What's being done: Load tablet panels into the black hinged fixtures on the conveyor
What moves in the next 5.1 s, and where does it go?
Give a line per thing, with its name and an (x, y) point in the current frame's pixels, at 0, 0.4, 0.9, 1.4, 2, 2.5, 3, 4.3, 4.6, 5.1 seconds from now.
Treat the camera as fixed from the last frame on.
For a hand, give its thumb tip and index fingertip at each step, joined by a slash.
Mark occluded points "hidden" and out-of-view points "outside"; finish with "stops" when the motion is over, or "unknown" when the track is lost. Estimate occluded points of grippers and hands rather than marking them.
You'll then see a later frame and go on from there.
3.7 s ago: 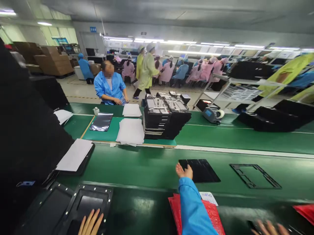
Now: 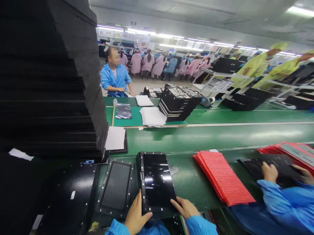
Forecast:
black hinged fixture: (143, 183) (142, 182) (144, 187) (148, 190) (146, 184) (141, 183) (143, 185) (161, 186) (157, 180) (154, 175)
black hinged fixture with white sticker: (70, 198) (70, 198) (70, 198) (70, 198) (70, 198) (70, 198) (70, 198) (70, 198) (70, 198) (91, 208)
left hand: (147, 215)/(140, 190) (147, 200)/(138, 188) (143, 166)/(137, 158) (144, 158)/(137, 152) (167, 216)/(168, 212) (119, 189)/(118, 181) (118, 188)/(112, 183) (149, 216)/(145, 213) (104, 196)/(101, 191) (74, 214)/(67, 212)
right hand: (169, 199)/(176, 207) (174, 200)/(172, 190) (164, 170)/(162, 162) (160, 156)/(158, 153) (154, 162)/(148, 162) (162, 192)/(153, 181) (170, 218)/(158, 202) (161, 152)/(157, 153) (155, 159)/(155, 154) (101, 200)/(104, 195)

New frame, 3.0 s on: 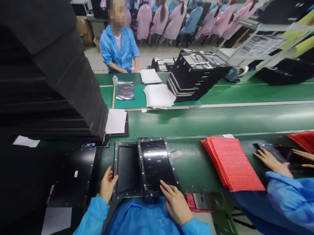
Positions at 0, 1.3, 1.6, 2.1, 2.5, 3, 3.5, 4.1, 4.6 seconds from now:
black hinged fixture: (142, 168) (160, 171) (156, 166) (153, 162) (153, 162) hidden hidden hidden hidden
black hinged fixture with white sticker: (75, 176) (75, 176) (75, 176) (92, 185) (146, 175) (164, 172) (162, 170) (161, 169) hidden
small flat gray pry tool: (175, 155) (175, 155) (175, 155) (175, 155) (175, 155) (171, 158) (175, 169) (178, 161) (178, 161)
left hand: (117, 170)/(113, 164) (145, 195)/(142, 192) (102, 177)/(100, 172) (79, 188)/(75, 184) (126, 166)/(126, 160) (170, 176)/(165, 162) (178, 183)/(164, 160) (177, 179)/(163, 159) unknown
right hand: (166, 199)/(156, 184) (163, 138)/(160, 138) (156, 145)/(157, 139) (101, 179)/(105, 174) (155, 173)/(155, 169) (175, 160)/(174, 151) (182, 173)/(177, 166) (182, 166)/(178, 155) (178, 161)/(176, 154)

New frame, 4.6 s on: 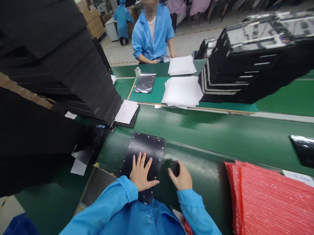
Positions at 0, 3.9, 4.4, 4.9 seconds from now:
glossy black tablet panel: (304, 150) (304, 150) (263, 139) (221, 137)
right hand: (170, 167)/(174, 160) (191, 177)/(185, 173) (240, 140)/(231, 140) (217, 157)/(217, 161)

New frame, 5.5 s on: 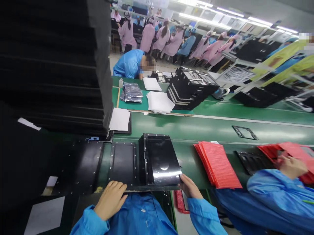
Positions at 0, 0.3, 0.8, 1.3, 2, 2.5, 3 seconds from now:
glossy black tablet panel: (163, 159) (160, 159) (166, 159) (172, 157) (173, 151) (175, 157) (160, 155)
left hand: (124, 193)/(128, 188) (119, 200)/(123, 193) (145, 174)/(139, 162) (145, 139)/(139, 135) (146, 135)/(143, 134) (164, 190)/(166, 183) (161, 187)/(162, 179)
right hand: (178, 174)/(174, 174) (171, 173)/(173, 176) (174, 177)/(171, 169) (167, 147)/(164, 140) (164, 136)/(160, 135) (163, 139)/(159, 135) (159, 144)/(153, 141)

